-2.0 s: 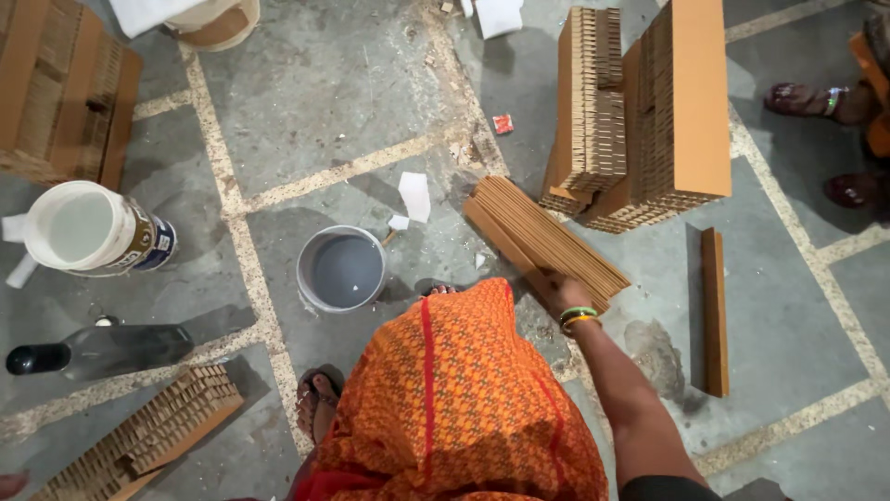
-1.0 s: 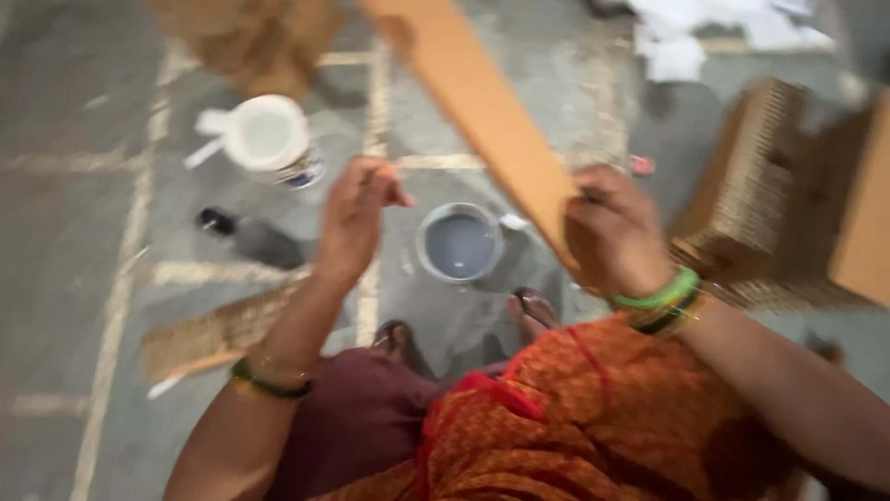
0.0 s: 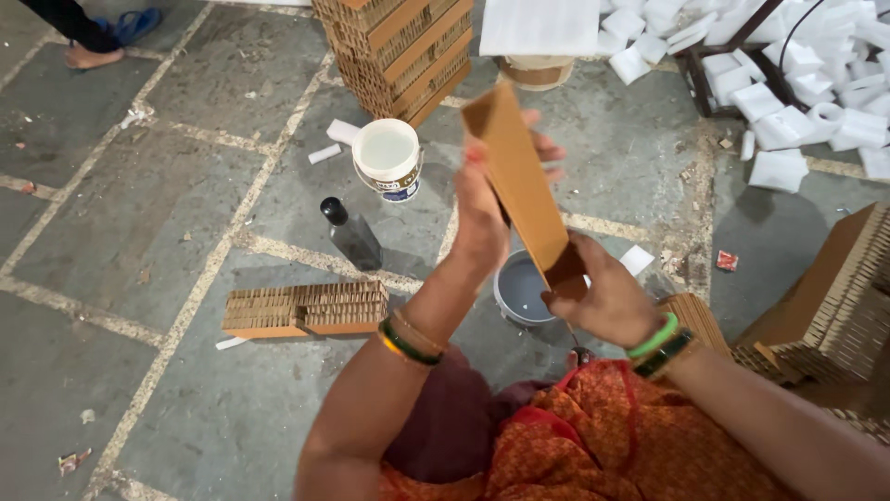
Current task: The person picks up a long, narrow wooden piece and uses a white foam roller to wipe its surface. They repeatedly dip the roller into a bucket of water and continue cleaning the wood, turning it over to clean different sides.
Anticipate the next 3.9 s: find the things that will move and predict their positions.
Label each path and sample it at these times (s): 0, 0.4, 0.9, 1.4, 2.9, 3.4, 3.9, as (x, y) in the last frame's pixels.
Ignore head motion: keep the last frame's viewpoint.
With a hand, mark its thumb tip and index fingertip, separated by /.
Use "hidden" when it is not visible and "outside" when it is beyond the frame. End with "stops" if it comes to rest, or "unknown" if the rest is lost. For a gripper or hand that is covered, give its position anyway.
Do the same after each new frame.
long brown cardboard angle strip: (526, 195) (525, 195) (530, 206) (522, 195) (502, 125) (491, 142) (505, 230)
left hand: (466, 162)/(532, 129) (430, 127)/(512, 121) (460, 128)/(499, 134) (414, 122)/(456, 116) (500, 143)/(536, 150) (469, 140)/(518, 151) (492, 211)/(531, 213)
right hand: (542, 302)/(559, 233) (528, 269)/(560, 211) (532, 264)/(570, 227) (559, 268)/(588, 211) (545, 251)/(576, 211) (569, 269)/(587, 242) (582, 309)/(607, 251)

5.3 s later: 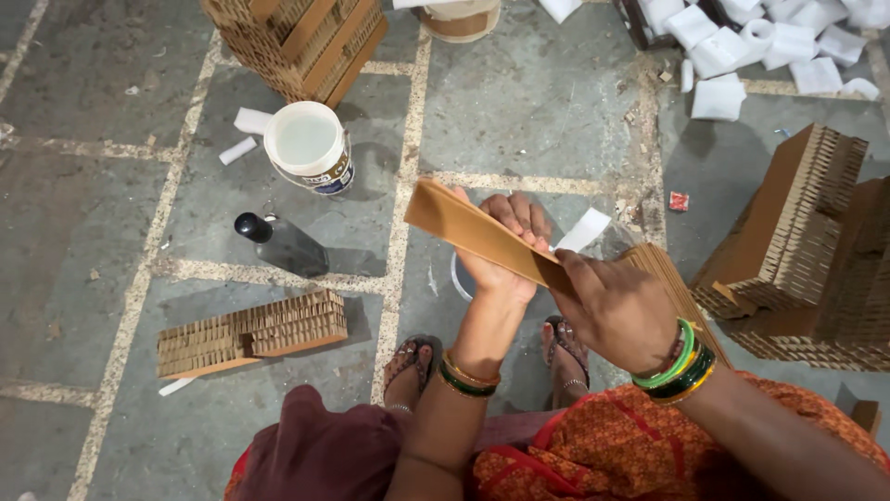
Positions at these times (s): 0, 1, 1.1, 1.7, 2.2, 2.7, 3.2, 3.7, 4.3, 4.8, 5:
long brown cardboard angle strip: (501, 248) (539, 265) (544, 266) (548, 282) (540, 261) (522, 260) (509, 218) (487, 237) (445, 227) (421, 223) (424, 190)
left hand: (455, 197)/(508, 234) (441, 198)/(499, 223) (439, 198)/(495, 221) (498, 202)/(516, 252) (445, 204)/(493, 209) (474, 197)/(518, 239) (421, 216)/(480, 191) (475, 211)/(504, 230) (450, 207)/(499, 227) (424, 213)/(454, 210) (467, 213)/(498, 209)
right hand: (554, 290)/(564, 252) (553, 297)/(564, 246) (555, 300)/(566, 247) (559, 305)/(570, 271) (560, 302)/(583, 251) (555, 301)/(566, 262) (541, 290)/(565, 235) (540, 298)/(555, 252) (539, 302)/(558, 255) (548, 300)/(572, 238) (545, 297)/(569, 240)

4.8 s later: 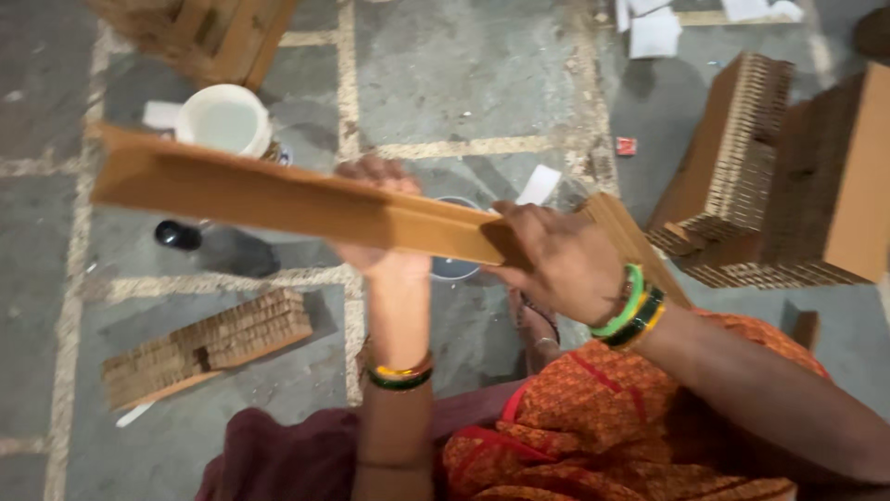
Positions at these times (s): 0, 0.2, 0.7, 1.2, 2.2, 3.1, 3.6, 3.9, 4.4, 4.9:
long brown cardboard angle strip: (334, 212) (332, 173) (354, 146) (438, 172) (534, 248) (465, 200) (428, 194) (475, 193) (470, 191) (454, 248)
left hand: (336, 200)/(369, 191) (389, 190)/(421, 181) (414, 177)/(454, 189) (460, 158)/(469, 150) (516, 257)/(529, 250) (432, 157)/(457, 128) (398, 166)/(421, 137) (474, 188)/(478, 150) (482, 201)/(471, 157) (420, 243)/(500, 211)
right hand: (487, 271)/(502, 202) (485, 269)/(499, 204) (492, 275)/(506, 228) (512, 230)/(522, 244) (559, 243)/(547, 265) (520, 265)/(493, 234) (533, 276)/(505, 267) (534, 272)/(538, 270) (548, 251)/(579, 261) (551, 237)/(570, 228)

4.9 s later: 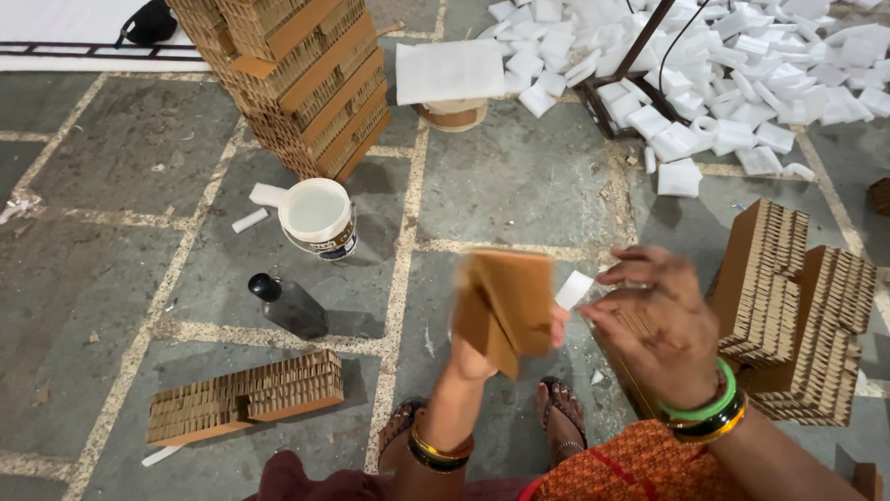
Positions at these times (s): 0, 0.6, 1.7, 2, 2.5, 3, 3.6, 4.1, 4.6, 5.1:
long brown cardboard angle strip: (506, 309) (554, 369) (523, 367) (525, 372) (528, 368) (524, 364) (523, 365) (516, 365) (521, 370) (528, 376)
left hand: (481, 300)/(544, 287) (591, 329)/(587, 294) (578, 334)/(562, 327) (591, 348)/(573, 307) (582, 339)/(576, 312) (572, 320)/(568, 308) (556, 310)/(554, 295) (546, 312)/(539, 302) (546, 317)/(537, 307) (555, 315)/(531, 329)
right hand: (583, 312)/(599, 306) (599, 294)/(640, 307) (586, 316)/(634, 323) (575, 334)/(621, 325) (687, 277)/(620, 283) (674, 306)/(627, 273) (637, 335)/(615, 289) (635, 335)/(604, 297) (671, 289)/(605, 285) (679, 284)/(613, 276)

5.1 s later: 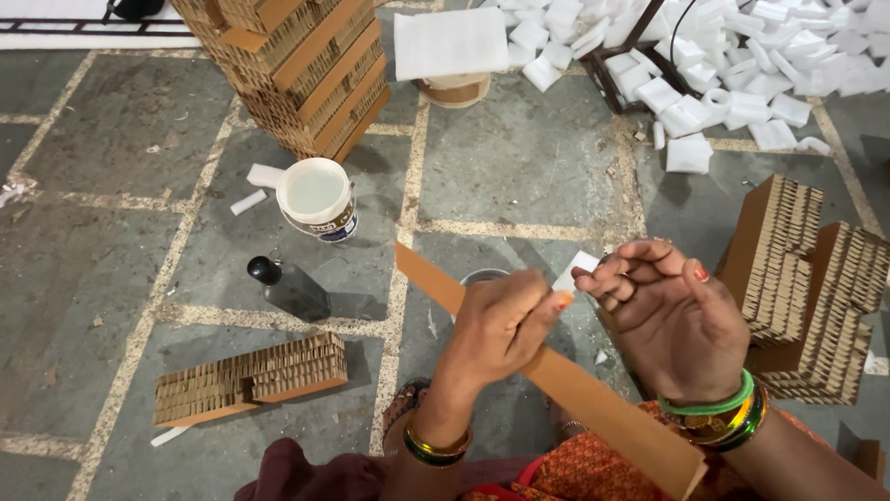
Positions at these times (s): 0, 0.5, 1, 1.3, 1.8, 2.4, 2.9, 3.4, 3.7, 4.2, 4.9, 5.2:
long brown cardboard angle strip: (535, 360) (530, 369) (527, 375) (527, 376) (543, 366) (527, 378) (529, 370) (541, 375) (537, 370) (532, 366) (536, 350) (532, 343)
left hand: (564, 298)/(539, 312) (571, 308)/(574, 291) (561, 304)/(566, 294) (554, 307)/(558, 305) (556, 307)/(549, 306) (571, 324)/(576, 316) (564, 321)/(565, 309) (565, 331)/(555, 323) (564, 325)/(550, 322) (552, 300)/(540, 310) (533, 289)/(545, 289) (539, 273)/(537, 260)
right hand: (698, 265)/(627, 256) (688, 282)/(620, 265) (660, 334)/(624, 290) (637, 360)/(615, 312) (686, 307)/(616, 278) (643, 294)/(604, 271) (589, 324)/(591, 307) (597, 322)/(597, 305) (609, 319)/(599, 307) (602, 323)/(605, 306) (604, 315)/(596, 299) (615, 302)/(596, 297)

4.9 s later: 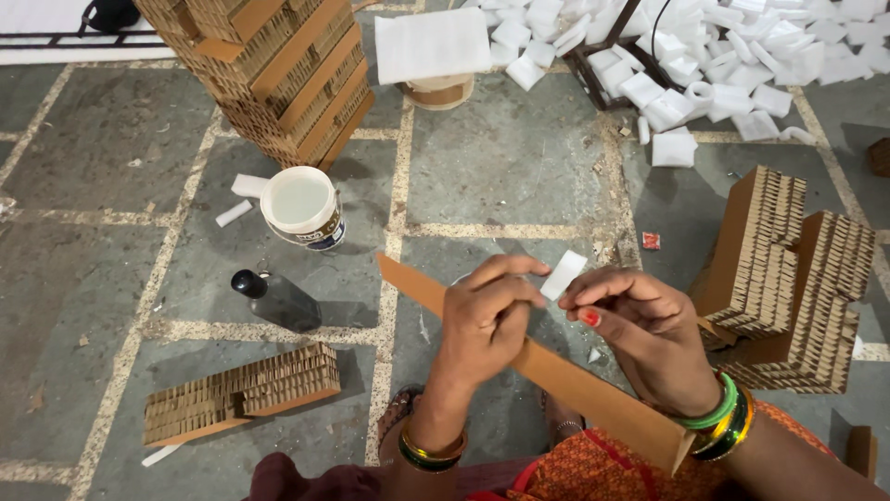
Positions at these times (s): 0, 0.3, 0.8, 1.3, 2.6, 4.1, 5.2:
long brown cardboard angle strip: (526, 355) (521, 349) (540, 384) (401, 348) (479, 298) (485, 337) (513, 152)
left hand: (521, 294)/(533, 293) (526, 278)/(523, 265) (476, 264)/(493, 263) (385, 251)/(410, 284) (454, 317)/(454, 236) (415, 385)/(463, 305) (395, 260)/(429, 270)
right hand: (593, 318)/(584, 302) (603, 305)/(584, 300) (573, 334)/(561, 327) (506, 392)/(500, 346) (531, 347)/(510, 320) (494, 410)/(462, 349) (596, 258)/(582, 254)

